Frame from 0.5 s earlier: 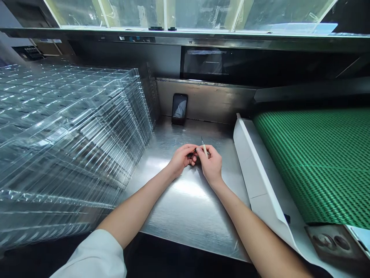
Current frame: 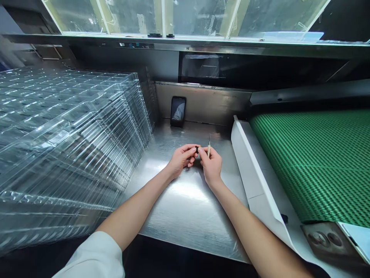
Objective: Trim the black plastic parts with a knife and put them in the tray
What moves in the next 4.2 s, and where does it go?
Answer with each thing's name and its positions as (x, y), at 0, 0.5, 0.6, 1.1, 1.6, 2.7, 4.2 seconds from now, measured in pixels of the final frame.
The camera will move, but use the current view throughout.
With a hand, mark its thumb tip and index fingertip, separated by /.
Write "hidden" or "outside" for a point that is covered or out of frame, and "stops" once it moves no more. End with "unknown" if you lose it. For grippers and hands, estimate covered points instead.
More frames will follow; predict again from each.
utility knife: (209, 150) (208, 150) (206, 152) (194, 149) (194, 149) (195, 150) (204, 154)
small black plastic part: (197, 149) (195, 150) (194, 149) (190, 143) (190, 142) (190, 143) (181, 157)
left hand: (199, 149)/(200, 147) (197, 151)/(199, 148) (196, 149)/(198, 146) (190, 143)/(193, 140) (191, 144)/(194, 140) (191, 144)/(194, 141) (188, 143)/(188, 149)
right hand: (199, 148)/(199, 153) (198, 149)/(197, 154) (198, 150)/(196, 154) (194, 150)/(195, 159) (194, 151)/(197, 162) (195, 151)/(197, 162) (195, 153)/(196, 154)

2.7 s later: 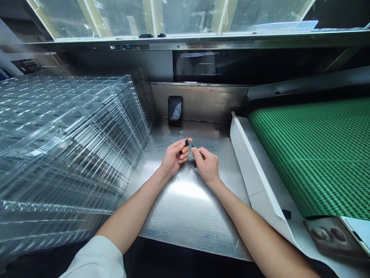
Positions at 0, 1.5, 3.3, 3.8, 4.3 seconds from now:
utility knife: (193, 148) (202, 152) (205, 148) (216, 144) (216, 144)
small black plastic part: (187, 142) (179, 156) hidden hidden hidden
left hand: (188, 143)/(191, 140) (185, 142)/(185, 148) unknown
right hand: (193, 149)/(195, 160) (193, 152)/(194, 152) (196, 149)/(197, 151) (204, 147)/(203, 151) (212, 143)/(205, 144)

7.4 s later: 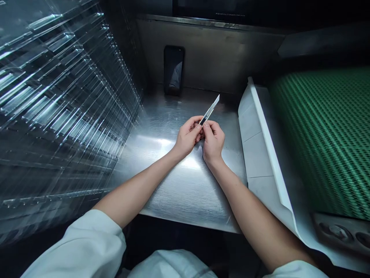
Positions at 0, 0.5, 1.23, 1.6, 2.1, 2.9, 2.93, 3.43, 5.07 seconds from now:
utility knife: (205, 118) (207, 117) (207, 118) (209, 115) (204, 115) (203, 114) (203, 114) (202, 117) (209, 127)
left hand: (205, 125)/(205, 121) (206, 124)/(206, 121) (212, 123)/(205, 122) (213, 121)/(208, 120) (203, 119)/(202, 121) (203, 121)/(200, 120) (203, 121)/(200, 121) (205, 121)/(200, 121) (188, 129)/(194, 114)

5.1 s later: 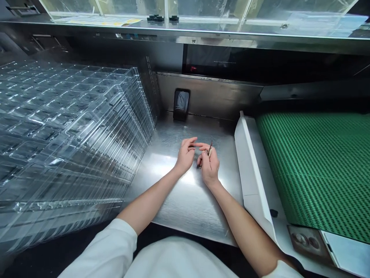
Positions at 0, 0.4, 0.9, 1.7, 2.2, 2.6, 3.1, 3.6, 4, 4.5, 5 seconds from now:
utility knife: (209, 152) (208, 151) (203, 151) (202, 151) (201, 156) (203, 153) (207, 152) (207, 152) (205, 151) (212, 151) (210, 150)
left hand: (193, 151)/(197, 140) (192, 150)/(203, 149) (200, 150)/(203, 152) (203, 154)/(210, 150) (208, 159)/(214, 152) (208, 158)/(213, 149) (208, 158)/(213, 149) (208, 158)/(213, 149) (208, 159)/(212, 148) (201, 155)/(207, 150) (201, 157)/(208, 155)
right hand: (205, 151)/(201, 151) (202, 150)/(197, 149) (201, 151)/(196, 144) (202, 153)/(197, 143) (205, 157)/(196, 144) (204, 154)/(196, 144) (204, 152)/(200, 143) (203, 151)/(200, 142) (202, 151)/(200, 142) (210, 153)/(216, 136) (208, 154)/(214, 136)

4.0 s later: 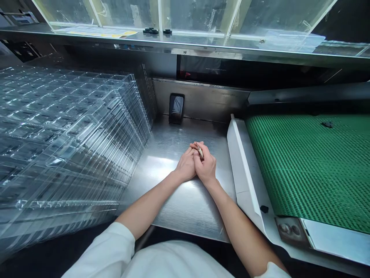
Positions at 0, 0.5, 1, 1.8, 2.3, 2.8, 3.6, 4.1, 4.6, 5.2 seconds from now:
utility knife: (199, 152) (206, 152) (205, 151) (199, 150) (199, 150) (199, 149) (199, 148) (208, 152) (219, 147) (214, 148)
left hand: (203, 159)/(207, 149) (195, 155)/(202, 151) (196, 157)/(202, 156) (195, 156)/(207, 144) (195, 156)/(208, 144) (195, 156)/(208, 145) (195, 157)/(208, 145) (197, 156)/(207, 146) (176, 137)/(177, 153) (173, 135)/(173, 152)
right hand: (197, 152)/(194, 144) (204, 153)/(210, 137) (202, 154)/(207, 137) (198, 151)/(203, 136) (199, 151)/(206, 135) (199, 150)/(205, 135) (200, 150)/(205, 136) (205, 149)/(210, 137) (211, 146)/(208, 146) (209, 147)/(204, 145)

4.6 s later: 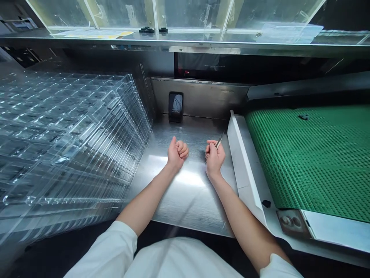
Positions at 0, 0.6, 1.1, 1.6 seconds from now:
left hand: (175, 136)/(177, 152) (172, 134)/(173, 150) (276, 145)/(255, 154) (313, 115)/(302, 113)

